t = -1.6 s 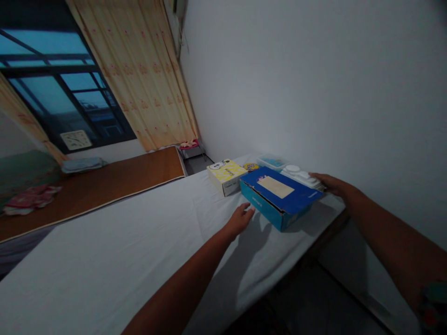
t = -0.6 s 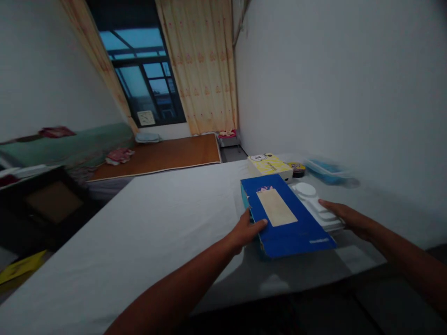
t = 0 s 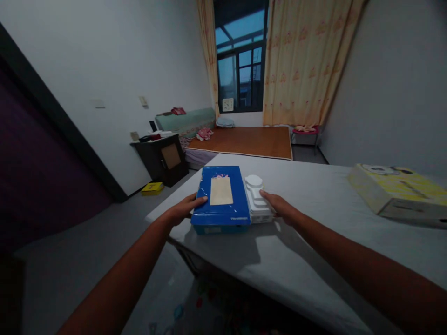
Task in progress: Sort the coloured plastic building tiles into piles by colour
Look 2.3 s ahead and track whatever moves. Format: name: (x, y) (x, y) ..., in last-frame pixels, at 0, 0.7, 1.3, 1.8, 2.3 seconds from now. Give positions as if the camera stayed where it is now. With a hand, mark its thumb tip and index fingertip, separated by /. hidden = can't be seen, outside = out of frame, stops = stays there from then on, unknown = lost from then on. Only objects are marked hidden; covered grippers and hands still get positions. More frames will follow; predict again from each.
blue cardboard box: (221, 196) (189, 192) (229, 169) stops
white rectangular tray: (362, 260) (222, 210) (273, 186) stops
white moulded plastic lid: (335, 228) (221, 197) (222, 191) stops
yellow and white carton: (398, 191) (398, 191) (398, 191) (398, 191) (376, 181)
left hand: (208, 198)/(209, 197) (182, 187)/(178, 187) (273, 161)/(261, 154) (364, 187)/(346, 178) (372, 177)/(357, 178)

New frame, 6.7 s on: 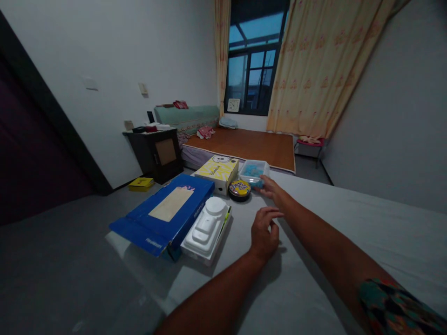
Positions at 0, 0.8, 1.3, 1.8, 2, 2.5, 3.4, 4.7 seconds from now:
left hand: (272, 227)/(285, 217) (342, 318)/(348, 311) outside outside outside outside outside outside
right hand: (258, 177)/(258, 176) (330, 270)/(308, 268) (344, 299)/(318, 277) (346, 301)/(321, 278) (346, 302)/(321, 278) (346, 302)/(321, 279) (346, 300)/(320, 278) (353, 281)/(324, 273)

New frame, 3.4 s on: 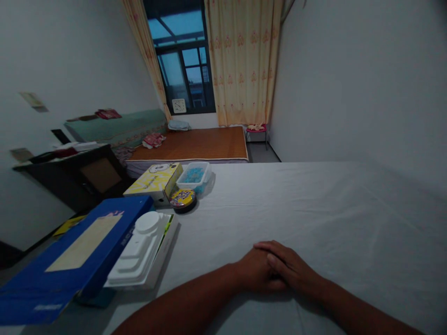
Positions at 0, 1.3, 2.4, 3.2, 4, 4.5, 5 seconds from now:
round black tin base: (184, 205) (184, 205) (184, 209) (209, 213) (193, 205) (197, 190) (221, 200)
round yellow tin lid: (183, 197) (183, 197) (181, 201) (213, 201) (231, 197) (241, 195) (231, 195)
bunch of white plastic tiles: hidden hidden hidden hidden (218, 204) (204, 211) (204, 211)
left hand: (286, 287)/(293, 281) (292, 280)/(289, 276) (216, 211)/(217, 210) (198, 203)/(214, 201) (183, 194)/(187, 196) (205, 196)/(187, 180) (214, 194)/(220, 191)
right hand: (268, 258)/(254, 248) (273, 239)/(260, 241) (178, 210)/(192, 189) (208, 211)/(211, 193) unknown

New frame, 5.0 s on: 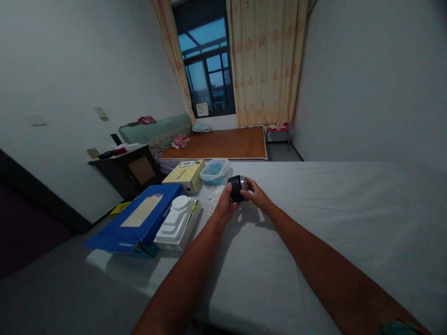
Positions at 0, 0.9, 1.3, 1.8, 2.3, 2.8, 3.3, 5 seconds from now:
white rectangular tray: (184, 234) (184, 234) (184, 234) (184, 234) (184, 234) (187, 217) (195, 208) hidden
white moulded plastic lid: (175, 219) (175, 219) (175, 219) (173, 218) (215, 188) (251, 190) (252, 188) (258, 183)
round black tin base: (235, 189) (268, 175) stops
round yellow tin lid: (244, 185) (267, 166) stops
bunch of lime green plastic tiles: hidden hidden hidden hidden (177, 223) (185, 213) (193, 204) (203, 201)
left hand: (230, 184)/(236, 183) (235, 196)/(235, 187) (222, 191)/(224, 180) (182, 227)/(184, 212) (178, 256)/(160, 243) (194, 234)/(169, 222) (198, 222)/(175, 212) unknown
right hand: (240, 192)/(242, 177) (262, 174)/(272, 163) (223, 188)/(223, 176) (179, 203)/(178, 194) (223, 186)/(225, 181) (258, 192)/(256, 188) (261, 191)/(259, 189) (268, 184)/(266, 180)

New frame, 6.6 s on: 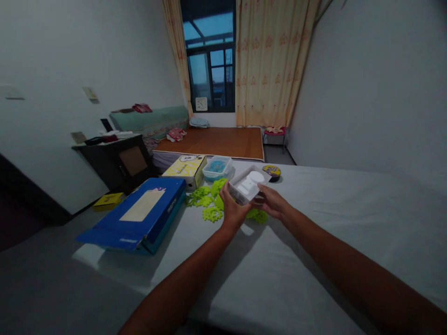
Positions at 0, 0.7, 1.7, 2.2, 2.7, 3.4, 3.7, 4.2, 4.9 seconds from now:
white rectangular tray: (246, 189) (244, 173) (248, 174) stops
white moulded plastic lid: (249, 183) (244, 169) (249, 169) stops
clear plastic container: (217, 170) (217, 170) (216, 174) hidden hidden (209, 172) (209, 170) (245, 216) (254, 218)
clear plastic container lid: (217, 166) (217, 166) (257, 158) (266, 182) (271, 178) (270, 180) (270, 179) (296, 162) (255, 211)
bunch of blue plastic tiles: (217, 167) (217, 167) (216, 171) hidden hidden (211, 194) (205, 209) stops
left hand: (252, 201)/(228, 180) (236, 199)/(238, 184) (208, 181)/(206, 177) unknown
right hand: (259, 185)/(254, 187) (233, 163)/(237, 158) (273, 160)/(269, 162) (287, 185)/(284, 183) (292, 184)/(289, 182) (291, 186)/(288, 183) (291, 187)/(289, 184) (322, 167)/(315, 163) (231, 247)/(226, 241)

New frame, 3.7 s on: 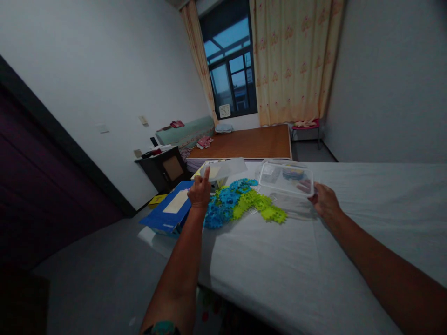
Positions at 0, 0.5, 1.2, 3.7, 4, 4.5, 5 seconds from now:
clear plastic container: (226, 171) (259, 213) (264, 215) (299, 173) (291, 173) (285, 178) (285, 178)
clear plastic container lid: (286, 178) (307, 159) (262, 207) (298, 165) (290, 166) (284, 171) (284, 171)
left hand: (205, 182)/(204, 169) (235, 209)/(231, 195) (233, 211)/(242, 214) (283, 233)/(294, 225) (278, 222)/(289, 215) (168, 199)/(167, 197) unknown
right hand: (310, 185)/(308, 182) (339, 162)/(333, 159) (243, 237)/(240, 233) (313, 159)/(316, 159) (294, 167)/(294, 160) (221, 209)/(217, 204) (185, 211)/(195, 197)

